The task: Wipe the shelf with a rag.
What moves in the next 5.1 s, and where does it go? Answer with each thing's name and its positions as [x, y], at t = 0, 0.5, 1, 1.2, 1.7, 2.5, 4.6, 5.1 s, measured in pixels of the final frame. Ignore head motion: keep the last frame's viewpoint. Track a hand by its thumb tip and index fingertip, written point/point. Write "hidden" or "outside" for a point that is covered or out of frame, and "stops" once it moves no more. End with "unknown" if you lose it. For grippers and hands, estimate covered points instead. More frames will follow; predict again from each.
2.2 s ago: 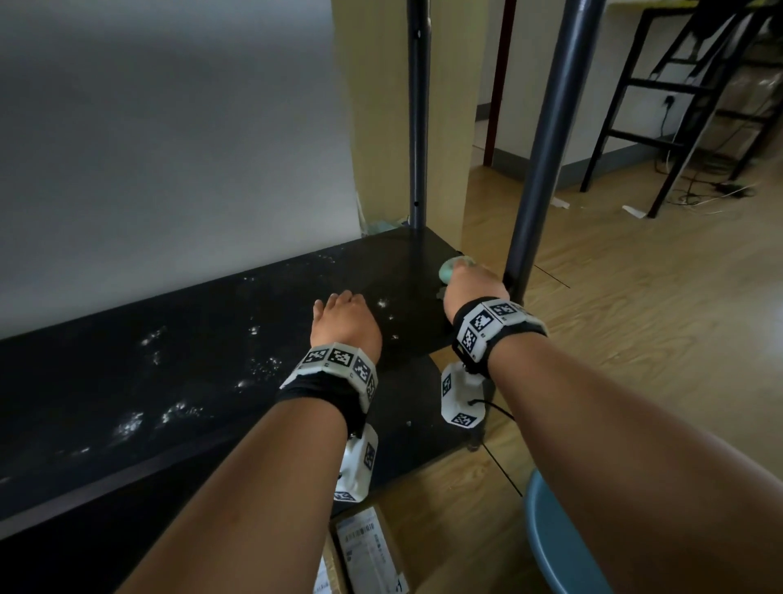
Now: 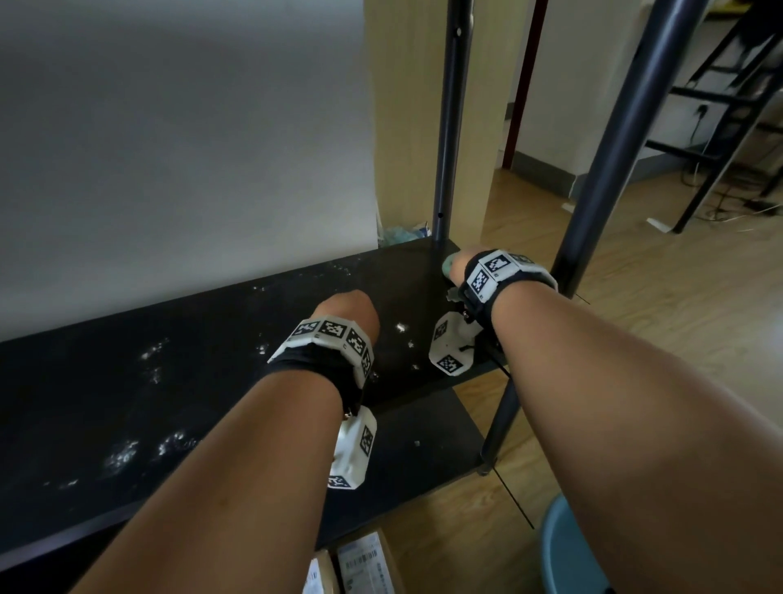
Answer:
green and pink rag: hidden [417, 264] [405, 283] [398, 306] [445, 310] [436, 332] [380, 253] [337, 273]
left hand: [356, 324]/[354, 324] [345, 339]/[353, 332] [353, 338]/[354, 328] [361, 361]/[360, 349] [363, 368]/[362, 363] [309, 370]/[315, 346] unknown

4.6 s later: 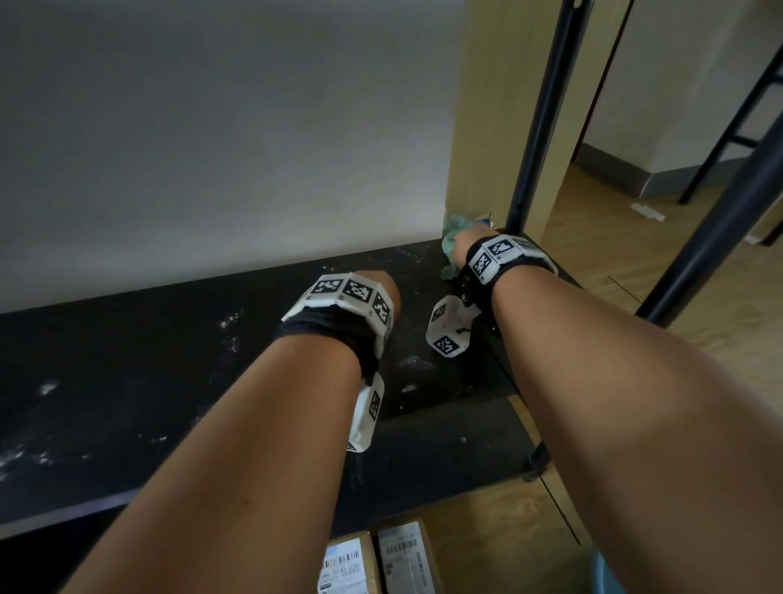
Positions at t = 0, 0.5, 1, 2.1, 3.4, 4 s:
green and pink rag: [454, 241] [409, 259] [423, 243] [414, 337] [457, 359] [340, 391]
right hand: [457, 246]/[460, 241] [404, 255]/[421, 260] [430, 243]/[432, 237] [433, 327]/[411, 326] [462, 368]/[479, 358] [339, 380]/[349, 377]

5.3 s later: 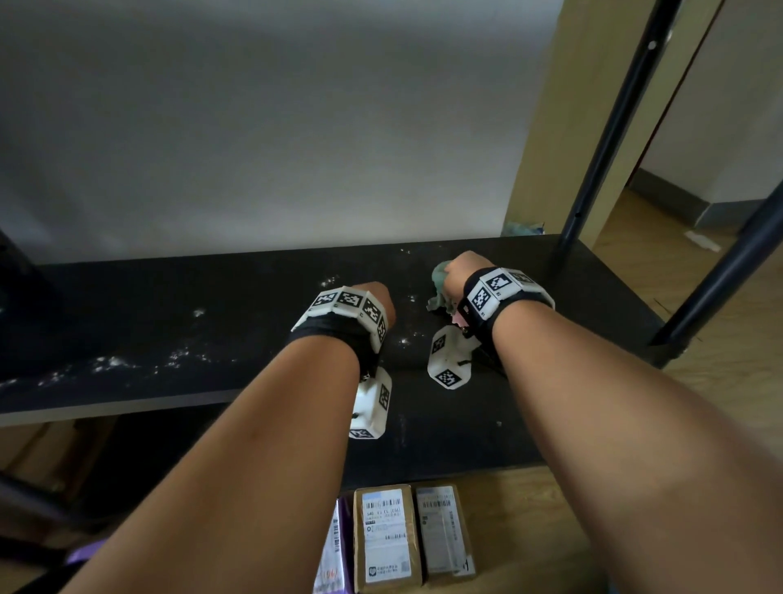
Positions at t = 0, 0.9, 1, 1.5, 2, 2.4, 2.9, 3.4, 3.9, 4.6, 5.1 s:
green and pink rag: [442, 285] [448, 265] [446, 262] [406, 245] [398, 270] [401, 304] [432, 315] [370, 345] [396, 349] [320, 343] [368, 324]
right hand: [442, 281]/[443, 279] [453, 256]/[456, 266] [449, 257]/[453, 257] [397, 251]/[413, 257] [399, 272]/[400, 268] [402, 303]/[397, 308] [433, 312]/[439, 308] [365, 343]/[373, 351] [400, 330]/[405, 335] [318, 341]/[330, 332] [376, 312]/[381, 318]

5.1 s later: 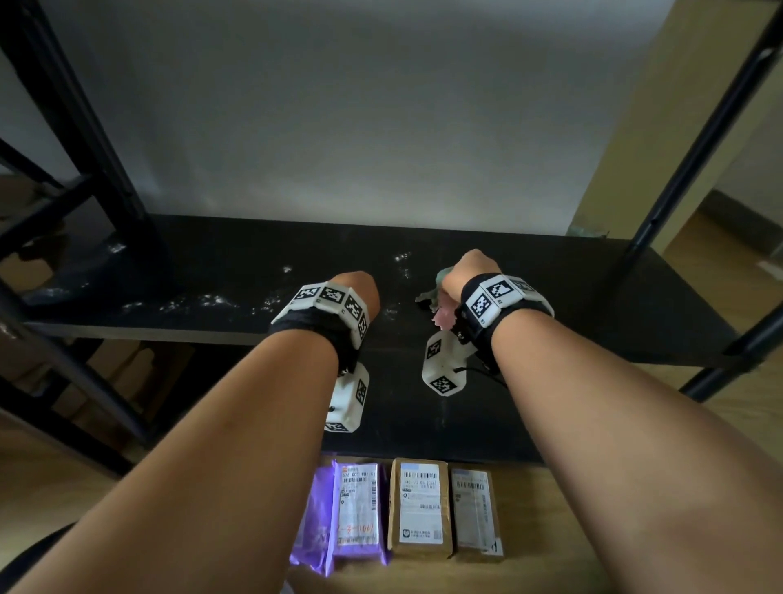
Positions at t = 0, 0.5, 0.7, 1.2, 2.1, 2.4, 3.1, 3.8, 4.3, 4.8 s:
green and pink rag: [442, 298] [407, 279] [421, 268] [404, 245] [421, 249] [413, 241] [387, 267] [414, 300] [369, 314] [386, 318]
left hand: [356, 317]/[363, 300] [352, 310]/[363, 301] [353, 302]/[364, 290] [354, 303]/[359, 296] [363, 301]/[357, 297] [363, 290]/[363, 280] [362, 290]/[354, 289] [328, 328]/[338, 292] [310, 334]/[317, 297] [262, 350]/[263, 304]
right hand: [450, 287]/[456, 292] [405, 273]/[410, 271] [424, 264]/[430, 270] [407, 249]/[401, 254] [424, 255]/[428, 258] [405, 259]/[423, 252] [388, 264]/[394, 265] [420, 287]/[425, 294] [372, 300]/[384, 305] [390, 298]/[402, 306]

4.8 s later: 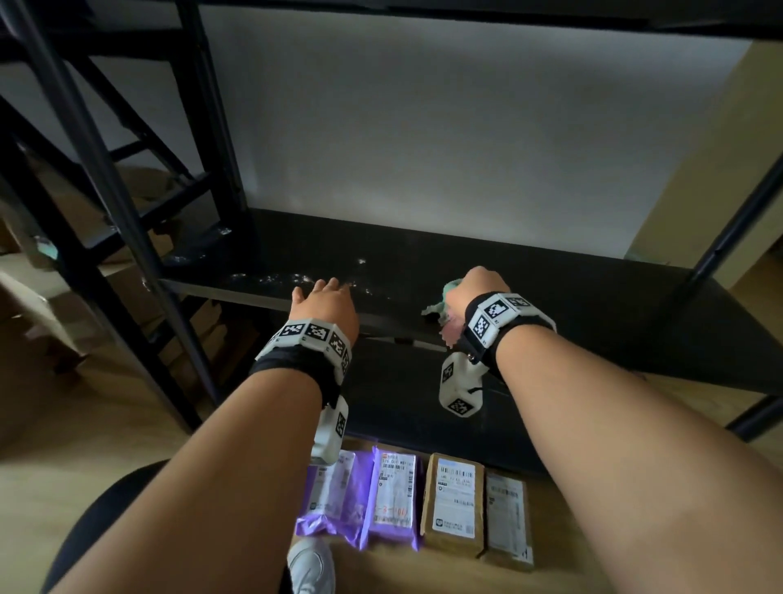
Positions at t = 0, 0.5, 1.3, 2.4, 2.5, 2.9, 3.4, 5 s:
green and pink rag: [448, 309] [391, 304] [385, 287] [359, 260] [357, 266] [402, 245] [408, 244] [360, 239]
left hand: [343, 321]/[345, 284] [322, 307]/[320, 278] [311, 295]/[311, 271] [325, 286]/[324, 272] [329, 294]/[325, 271] [330, 290]/[327, 261] [333, 282]/[326, 276] unknown
right hand: [454, 291]/[464, 300] [396, 291]/[402, 296] [393, 271]/[401, 277] [362, 258]/[363, 257] [360, 262]/[362, 262] [405, 242]/[416, 250] [400, 248]/[410, 249] [364, 238]/[362, 234]

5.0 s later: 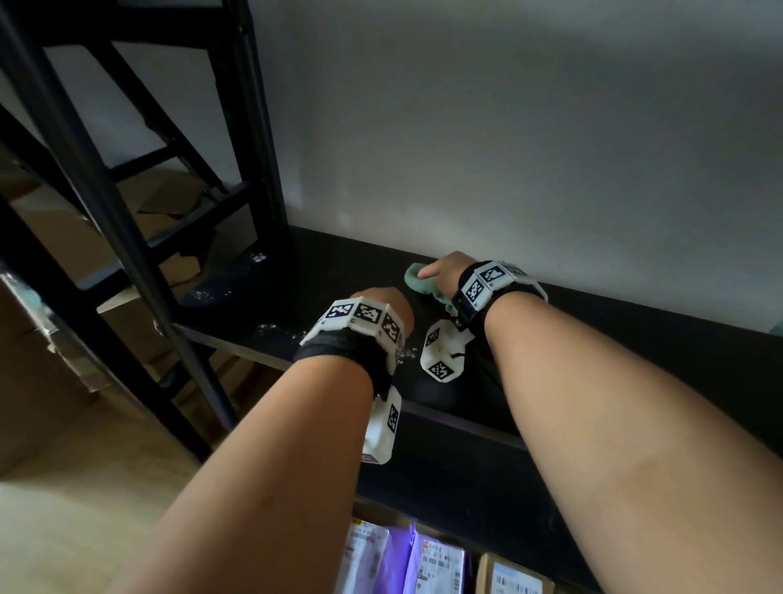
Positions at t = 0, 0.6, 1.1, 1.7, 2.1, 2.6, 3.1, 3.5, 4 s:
green and pink rag: [421, 280] [412, 340] [456, 361] [360, 351] [372, 376] [312, 338] [339, 348] [292, 316] [299, 361]
right hand: [427, 282]/[423, 273] [412, 337]/[415, 329] [462, 353]/[477, 356] [358, 348]/[375, 351] [378, 351]/[394, 361] [301, 356]/[340, 332] [347, 330]/[362, 333] [280, 320]/[308, 304] [299, 337]/[311, 344]

